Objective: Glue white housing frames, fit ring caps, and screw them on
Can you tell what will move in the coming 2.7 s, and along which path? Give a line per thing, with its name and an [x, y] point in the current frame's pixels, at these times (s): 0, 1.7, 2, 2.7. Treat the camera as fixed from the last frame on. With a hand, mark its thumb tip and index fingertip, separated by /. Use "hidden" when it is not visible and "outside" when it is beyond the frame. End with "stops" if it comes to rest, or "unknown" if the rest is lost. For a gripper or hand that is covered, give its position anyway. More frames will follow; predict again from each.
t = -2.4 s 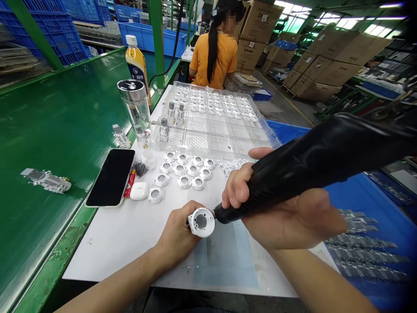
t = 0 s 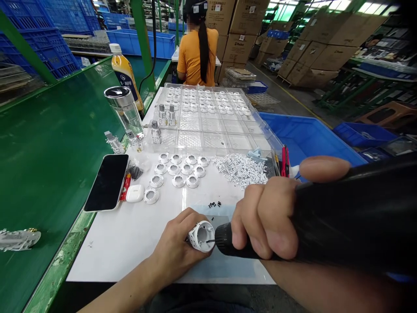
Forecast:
black electric screwdriver: hidden hidden [264, 181] [281, 192]
white housing with ring cap: [203, 236] [200, 230] [171, 197] [195, 237]
left hand: [206, 241]/[209, 236] [209, 239]/[202, 225] [186, 204]/[178, 205] [199, 239]/[203, 234]

